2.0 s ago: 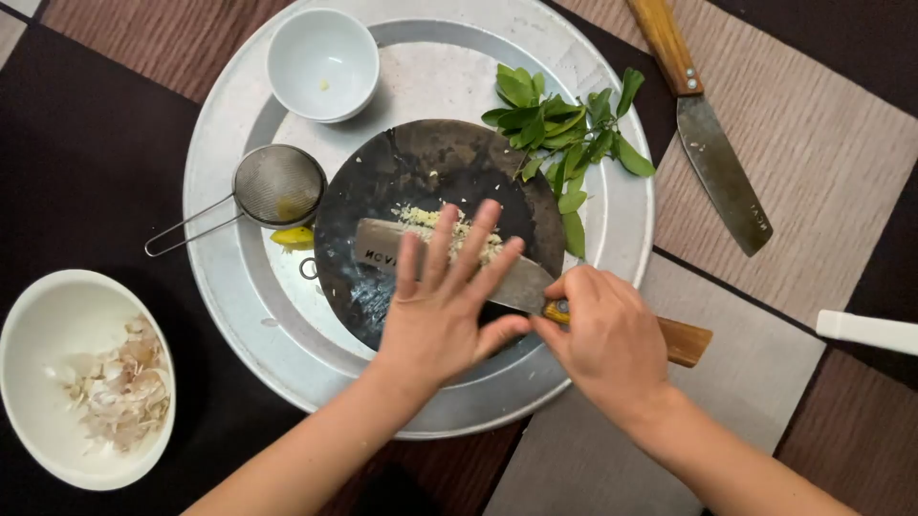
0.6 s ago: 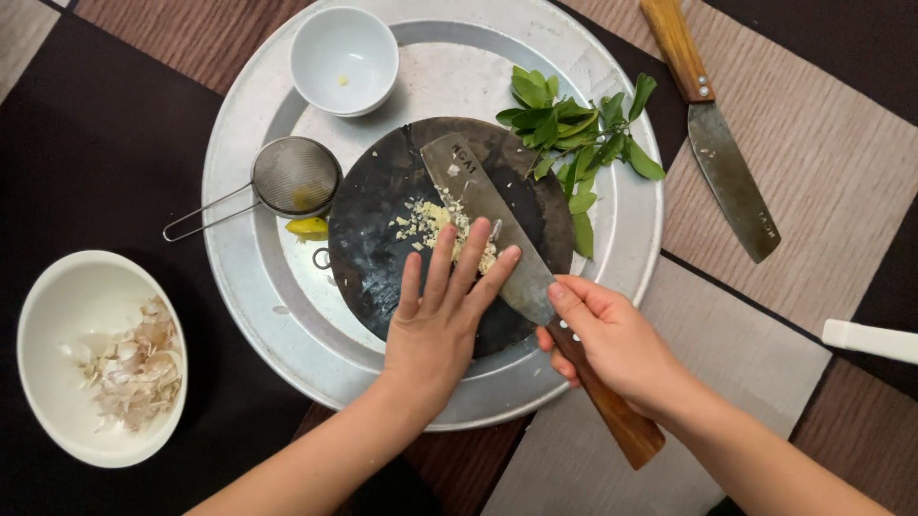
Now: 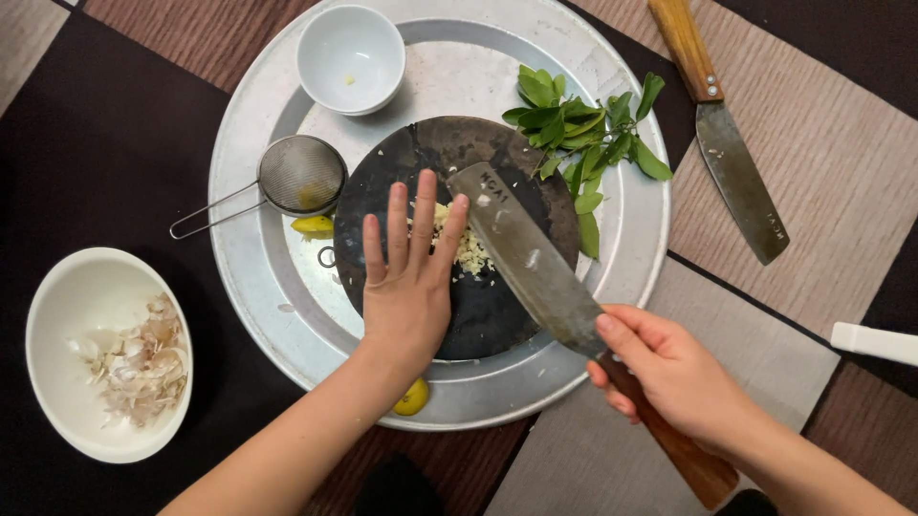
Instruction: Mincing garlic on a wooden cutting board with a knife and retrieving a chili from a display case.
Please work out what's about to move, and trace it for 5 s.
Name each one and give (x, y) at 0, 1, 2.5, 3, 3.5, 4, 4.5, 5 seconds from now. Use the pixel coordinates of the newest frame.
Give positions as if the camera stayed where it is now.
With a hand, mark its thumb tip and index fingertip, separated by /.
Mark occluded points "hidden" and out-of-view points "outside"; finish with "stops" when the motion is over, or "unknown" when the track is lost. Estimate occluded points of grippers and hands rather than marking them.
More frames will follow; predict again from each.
wooden-handled knife with lettering near the tip: (582, 330) (543, 294) (451, 337) (499, 329) (546, 336) (550, 294) (564, 321) (492, 310)
pile of minced garlic: (456, 236) (456, 236) (456, 236) (487, 235) (476, 231) (476, 231) (476, 231) (467, 224)
left hand: (415, 261)/(463, 199) (368, 279)/(436, 204) (303, 194)/(294, 185) (317, 213)/(309, 188) (312, 216)/(305, 194) (309, 221)/(304, 197) (327, 210)/(329, 189) (332, 213)/(330, 189)
right hand: (601, 324)/(572, 335) (558, 324)/(545, 293) (459, 362)/(446, 335) (496, 347)/(488, 332) (578, 356)/(557, 348) (586, 317)/(567, 298) (559, 377)/(572, 324) (469, 361)/(505, 305)

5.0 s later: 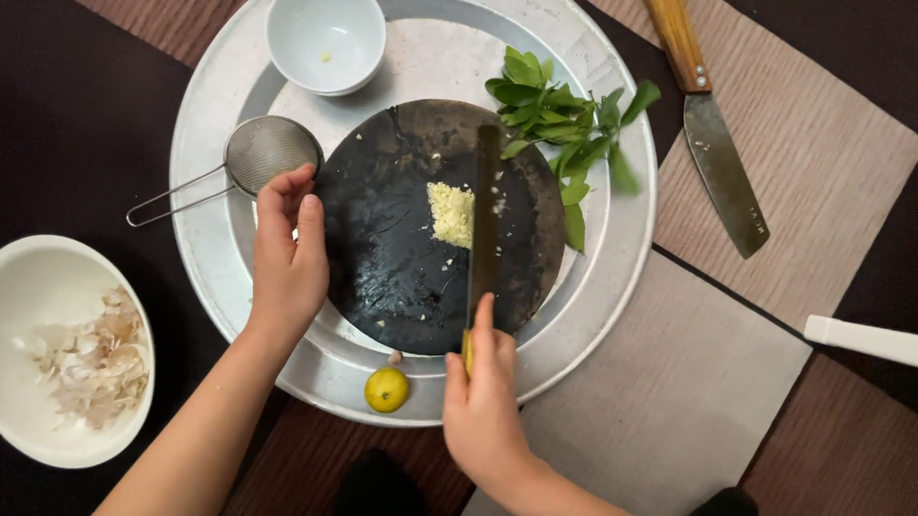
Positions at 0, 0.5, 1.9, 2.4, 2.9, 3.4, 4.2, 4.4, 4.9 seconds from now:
wooden-handled knife with lettering near the tip: (478, 304) (506, 285) (518, 286) (526, 267) (521, 242) (525, 230) (509, 226) (519, 223) (518, 214)
left hand: (308, 201)/(306, 176) (306, 201)/(303, 172) (290, 17)/outside (433, 143)/(398, 114) (422, 121)/(397, 93) (420, 105)/(395, 80) (408, 93)/(381, 66) (408, 95)/(381, 68) (409, 94)/(369, 46)
right hand: (453, 357)/(492, 299) (487, 356)/(517, 297) (526, 348)/(526, 315) (542, 282)/(554, 275) (539, 261)/(541, 253) (535, 248)/(556, 244) (525, 244)/(540, 234) (528, 237)/(542, 237) (522, 228)/(541, 223)

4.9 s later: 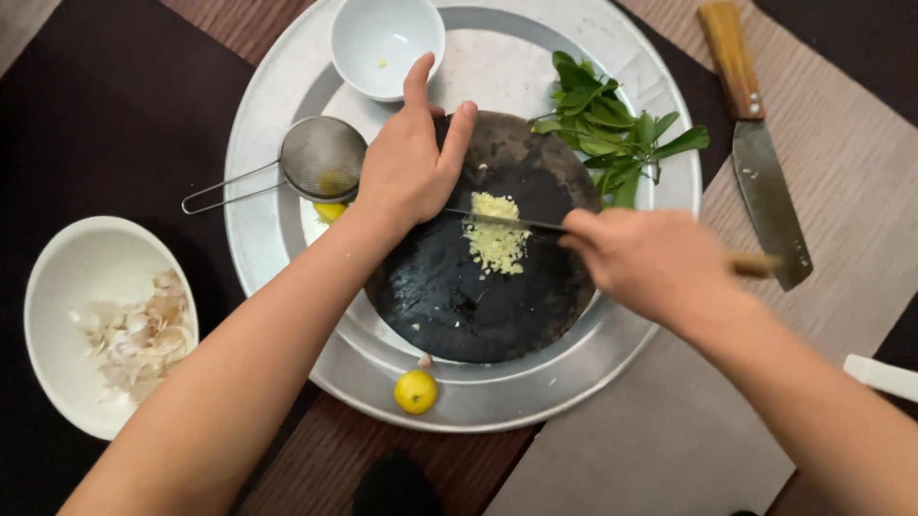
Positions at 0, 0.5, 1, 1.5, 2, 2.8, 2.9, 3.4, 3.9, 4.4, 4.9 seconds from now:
wooden-handled knife with lettering near the tip: (559, 229) (568, 224) (567, 216) (567, 203) (562, 205) (558, 221) (568, 222) (552, 236) (536, 256) (521, 286) (544, 263)
left hand: (467, 107)/(429, 57) (469, 102)/(427, 50) (466, 99)/(421, 53) (469, 92)/(422, 47) (486, 98)/(457, 57) (486, 106)/(472, 91) (475, 95)/(459, 85) (482, 112)/(461, 90) (486, 128)/(466, 94) (484, 125)/(465, 90) (488, 116)/(466, 84)
right hand: (563, 244)/(581, 241) (570, 238)/(591, 226) (572, 229)/(594, 220) (567, 217)/(591, 221) (569, 217)/(570, 222) (564, 237)/(577, 226) (565, 239)/(583, 229) (563, 252)/(582, 242) (543, 276)/(563, 266) (529, 309)/(549, 309) (548, 277)/(565, 282)

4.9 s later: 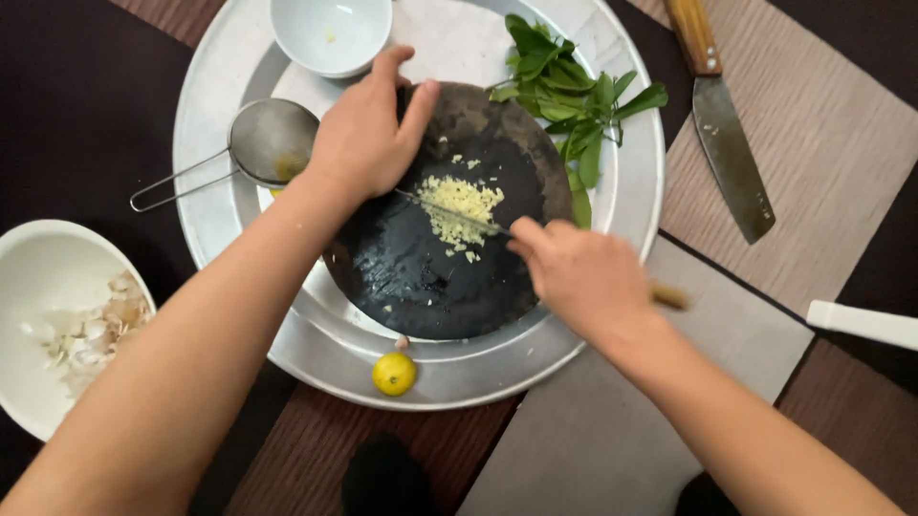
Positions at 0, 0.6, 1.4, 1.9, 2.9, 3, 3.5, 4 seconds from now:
wooden-handled knife with lettering near the tip: (505, 232) (504, 210) (504, 193) (494, 257) (504, 215) (510, 206) (510, 188) (508, 188)
left hand: (432, 84)/(409, 54) (429, 79)/(405, 51) (430, 76)/(403, 45) (423, 102)/(392, 58) (423, 85)/(395, 53) (403, 77)/(376, 54) (397, 66)/(361, 31) (392, 53)/(358, 26)
right hand: (510, 246)/(527, 249) (512, 230)/(526, 219) (516, 209)/(532, 201) (509, 268)/(522, 272) (513, 229)/(534, 222) (520, 220)/(541, 209) (520, 200)/(526, 195) (516, 201)/(526, 191)

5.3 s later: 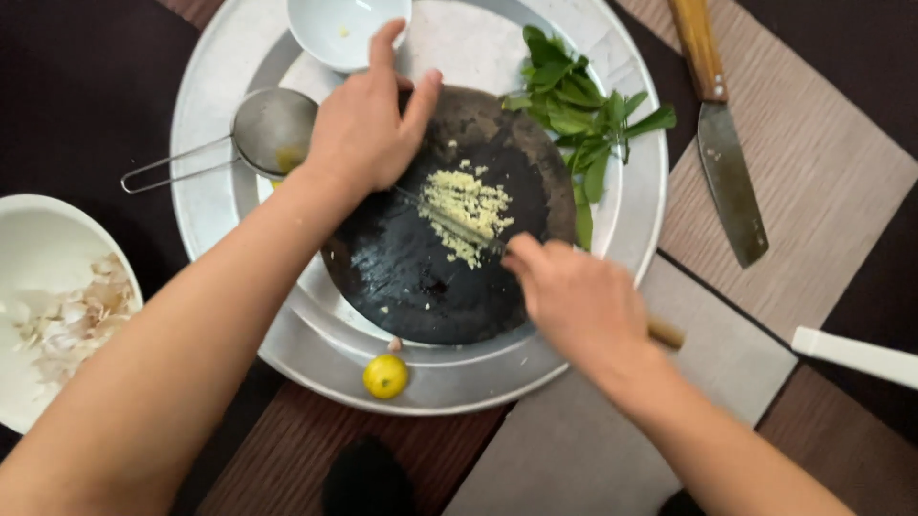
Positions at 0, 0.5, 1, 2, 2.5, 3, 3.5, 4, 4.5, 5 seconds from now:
wooden-handled knife with lettering near the tip: (499, 248) (515, 218) (521, 193) (520, 185) (511, 226) (502, 245) (493, 263) (485, 269) (481, 271) (459, 286)
left hand: (436, 75)/(400, 24) (434, 65)/(398, 17) (434, 53)/(403, 13) (447, 62)/(429, 46) (452, 80)/(432, 63) (453, 65)/(433, 50) (448, 68)/(431, 46) (466, 84)/(448, 57) stops
right hand: (504, 264)/(521, 268) (520, 235)/(541, 232) (528, 209)/(535, 200) (534, 185)/(536, 195) (530, 240)/(538, 243) (510, 264)/(523, 256) (511, 296)/(509, 268) (500, 307)/(498, 282) (493, 311)/(506, 309) (469, 327)/(480, 328)

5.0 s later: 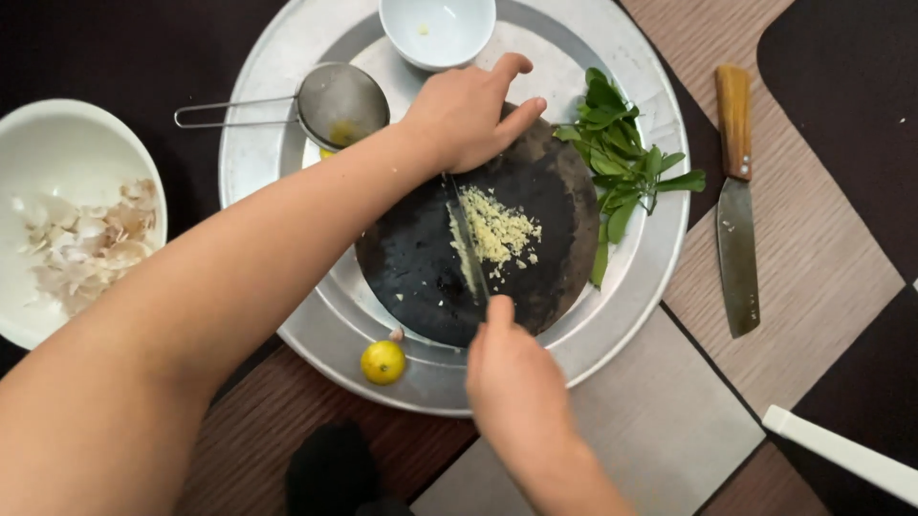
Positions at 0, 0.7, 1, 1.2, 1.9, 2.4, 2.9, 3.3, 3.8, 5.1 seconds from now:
wooden-handled knife with lettering near the tip: (480, 290) (512, 266) (515, 270) (525, 262) (536, 256) (546, 253) (549, 245) (552, 253) (532, 256) (550, 251)
left hand: (540, 102)/(524, 71) (534, 96)/(517, 68) (542, 88)/(521, 63) (536, 80)/(515, 57) (543, 83)/(520, 59) (549, 76)/(525, 54) (552, 83)/(528, 56) (554, 74)/(529, 53) (548, 74)/(524, 52) (555, 70)/(529, 51)
right hand: (483, 330)/(492, 334) (518, 303)/(528, 300) (520, 300)/(533, 298) (535, 294)/(545, 290) (546, 287)/(555, 289) (553, 277)/(565, 277) (558, 271)/(565, 264) (556, 273)/(568, 279) (536, 287)/(553, 292) (558, 274)/(568, 276)

